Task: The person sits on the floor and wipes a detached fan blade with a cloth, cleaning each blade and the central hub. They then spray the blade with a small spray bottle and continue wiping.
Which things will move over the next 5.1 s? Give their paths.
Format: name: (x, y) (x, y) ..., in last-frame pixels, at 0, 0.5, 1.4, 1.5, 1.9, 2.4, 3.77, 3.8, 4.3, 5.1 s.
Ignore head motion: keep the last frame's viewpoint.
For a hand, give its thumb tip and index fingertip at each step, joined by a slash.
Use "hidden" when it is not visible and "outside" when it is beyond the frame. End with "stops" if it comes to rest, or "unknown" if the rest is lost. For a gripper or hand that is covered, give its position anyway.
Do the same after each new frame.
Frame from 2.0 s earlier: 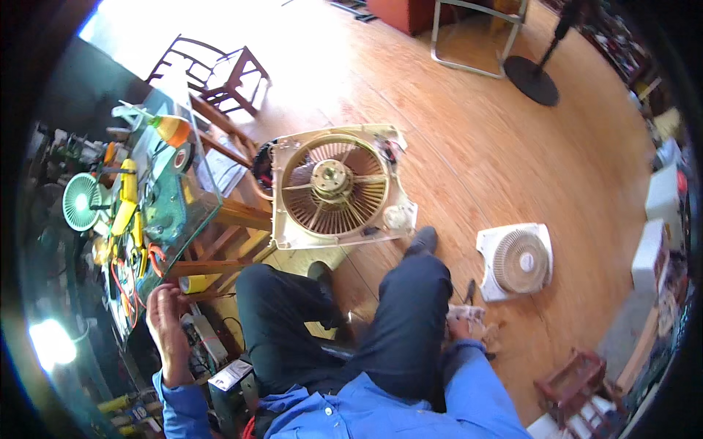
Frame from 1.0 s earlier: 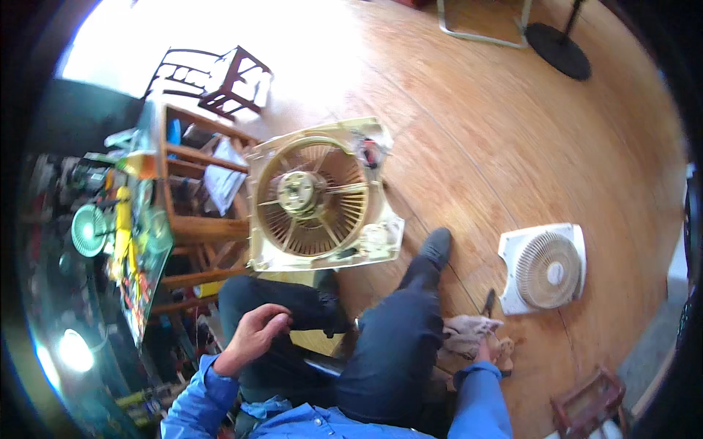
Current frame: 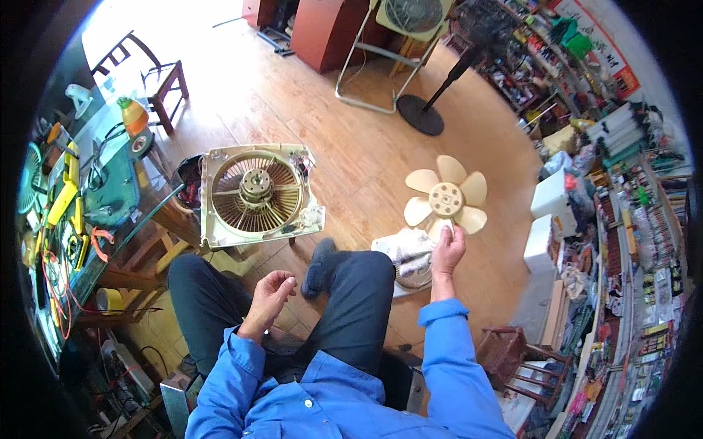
beige six-blade fan propeller: (446, 199) (375, 209) (268, 254) (275, 253) (276, 269) (295, 257) (343, 250) (344, 250) (308, 274) (283, 289)
white cleaning cloth: (412, 250) (335, 291) (320, 314) (331, 311) (328, 293) (353, 287) (344, 308) (344, 309) (346, 299) (358, 292)
left hand: (293, 279)/(295, 277) (291, 269)/(309, 263) (273, 268)/(283, 259) (280, 267)/(289, 257) (298, 285)/(301, 267) (318, 269)/(310, 247) (260, 429)/(258, 423) (258, 433)/(257, 426) (264, 373)/(256, 348) (294, 303)/(296, 289)
right hand: (447, 227)/(446, 226) (401, 246)/(395, 243) (340, 297)/(337, 282) (361, 294)/(356, 277) (328, 265)/(332, 254) (355, 254)/(355, 237) (377, 264)/(370, 250) (377, 265)/(371, 251) (347, 284)/(343, 271) (373, 254)/(377, 253)

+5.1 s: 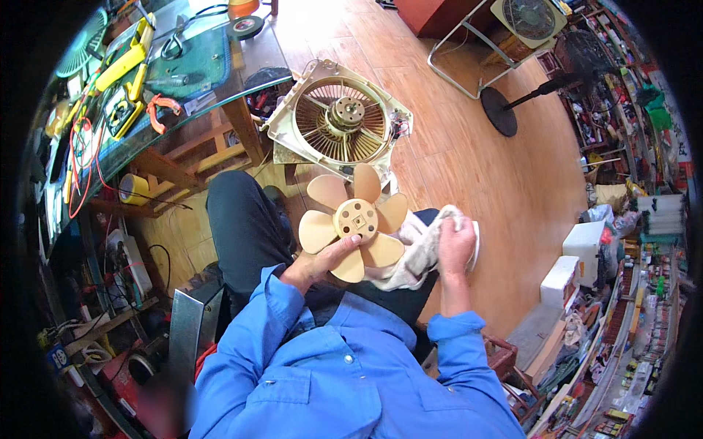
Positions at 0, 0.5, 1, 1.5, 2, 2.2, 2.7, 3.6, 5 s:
beige six-blade fan propeller: (356, 221) (359, 221) (364, 227) (364, 222) (364, 221) (360, 217) (349, 210) (346, 206) (352, 207)
white cleaning cloth: (417, 251) (383, 228) (393, 224) (414, 242) (394, 252) (410, 246) (413, 244) (393, 226) (369, 283)
left hand: (357, 239)/(361, 227) (369, 245)/(369, 227) (369, 253)/(370, 238) (368, 248)/(373, 231) (367, 249)/(367, 233) (366, 244)/(368, 231) (355, 237)/(358, 218) (353, 230)/(358, 214) (346, 226)/(358, 216)
right hand: (446, 220)/(449, 221) (366, 203)/(379, 197) (382, 202)/(395, 198) (418, 201)/(424, 200) (394, 221)/(398, 217) (429, 213)/(428, 215) (436, 217)/(435, 217) (393, 218)/(403, 202) (376, 255)/(380, 258)

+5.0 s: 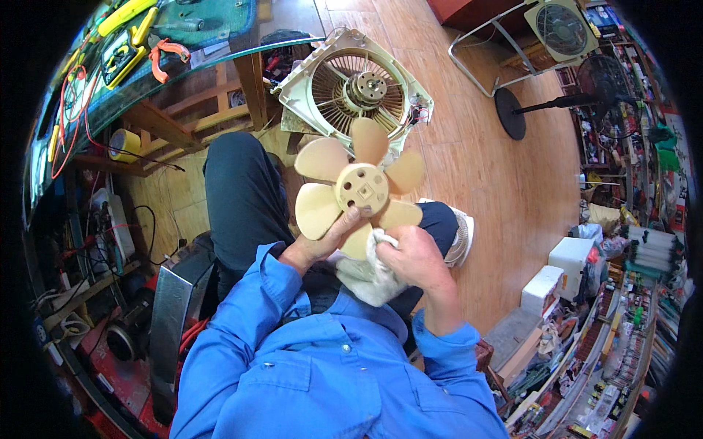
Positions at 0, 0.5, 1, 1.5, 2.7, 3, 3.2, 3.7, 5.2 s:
beige six-blade fan propeller: (361, 189) (353, 178) (330, 156) (338, 161) (354, 170) (355, 179) (357, 177) (357, 181) (389, 161)
white cleaning cloth: (370, 272) (354, 245) (370, 250) (359, 235) (393, 196) (369, 193) (344, 209) (373, 216) (371, 242)
left hand: (353, 208)/(365, 199) (346, 201)/(357, 193) (329, 176)/(337, 162) (340, 186)/(341, 169) (367, 200)/(370, 178) (372, 216)/(374, 200) (358, 218)/(361, 203) (371, 217)/(373, 202) (362, 208)/(368, 180)
right hand: (382, 243)/(384, 247) (366, 211)/(365, 219) (403, 222)/(394, 228) (378, 196)/(378, 198) (400, 178)/(420, 154) (362, 174)/(369, 156) (349, 199)/(351, 183) (361, 172)/(367, 161) (359, 222)/(391, 193)

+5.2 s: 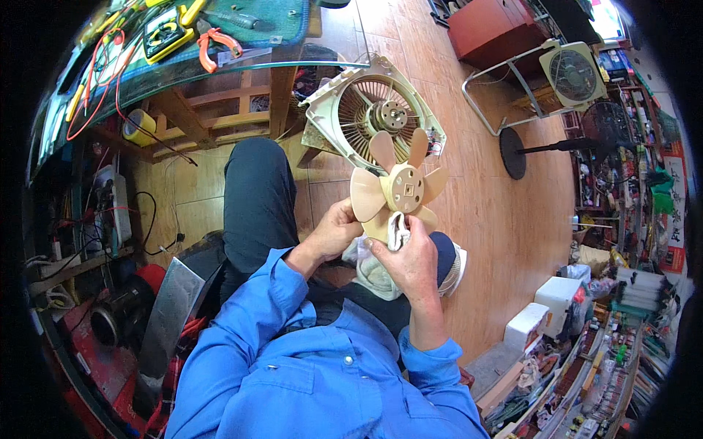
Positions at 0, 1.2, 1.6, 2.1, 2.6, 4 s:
beige six-blade fan propeller: (403, 189) (360, 179) (366, 178) (345, 159) (341, 157) (386, 196)
white cleaning cloth: (378, 263) (351, 272) (355, 257) (342, 267) (356, 240) (395, 268)
left hand: (373, 230)/(381, 204) (353, 192)/(350, 178) (357, 192)/(355, 177) (337, 172)/(334, 164) (330, 168)/(335, 162) (377, 209)/(374, 190)
right hand: (370, 243)/(401, 220) (364, 241)/(368, 244) (369, 218)/(371, 225) (350, 257)/(357, 267) (346, 250)/(353, 257) (425, 237)/(429, 227)

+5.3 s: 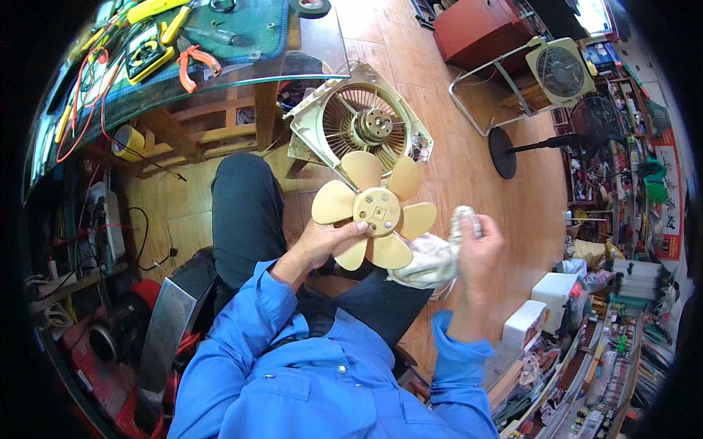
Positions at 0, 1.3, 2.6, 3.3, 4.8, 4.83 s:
beige six-blade fan propeller: (377, 212) (372, 225) (416, 223) (360, 213) (328, 187) (327, 186)
white cleaning cloth: (433, 259) (396, 209) (482, 239) (434, 256) (342, 240) (343, 244)
left hand: (364, 224)/(365, 203) (368, 242)/(365, 228) (363, 260)/(383, 227) (360, 230)/(364, 219) (332, 207)/(342, 205) (331, 206)/(340, 202)
right hand: (464, 216)/(464, 221) (400, 219)/(407, 195) (458, 240)/(465, 229) (452, 252)/(465, 231) (345, 247)/(353, 235) (346, 252)/(352, 241)

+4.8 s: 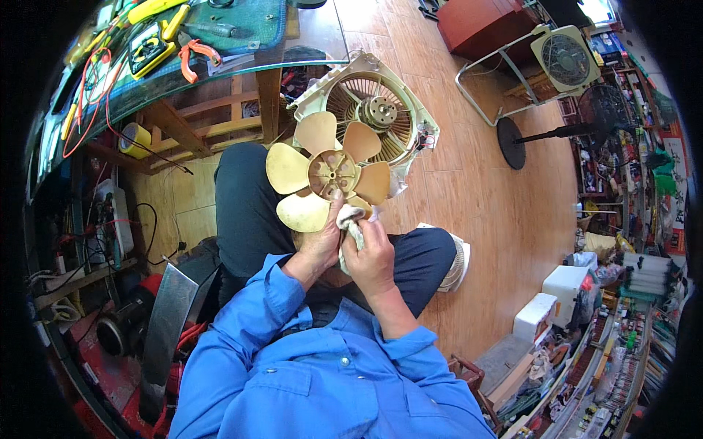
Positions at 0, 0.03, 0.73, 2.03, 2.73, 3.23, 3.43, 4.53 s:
beige six-blade fan propeller: (333, 175) (332, 173) (335, 171) (337, 168) (351, 174) (368, 175) (368, 179) (356, 171)
white cleaning cloth: (348, 227) (348, 231) (354, 244) (410, 206) (379, 216) (342, 231) (355, 234) (391, 239)
left hand: (337, 194)/(348, 192) (336, 193)/(345, 189) (337, 186)/(346, 183) (347, 186)/(349, 173) (355, 194)/(367, 191) (369, 235)/(371, 221) (377, 231)/(380, 215) (373, 216)/(372, 210)
right hand: (351, 234)/(359, 222) (352, 239)/(358, 227) (364, 237)/(367, 222) (416, 200)/(422, 207) (375, 222)/(389, 223) (352, 239)/(362, 232) (365, 236)/(376, 233) (385, 234)/(394, 229)

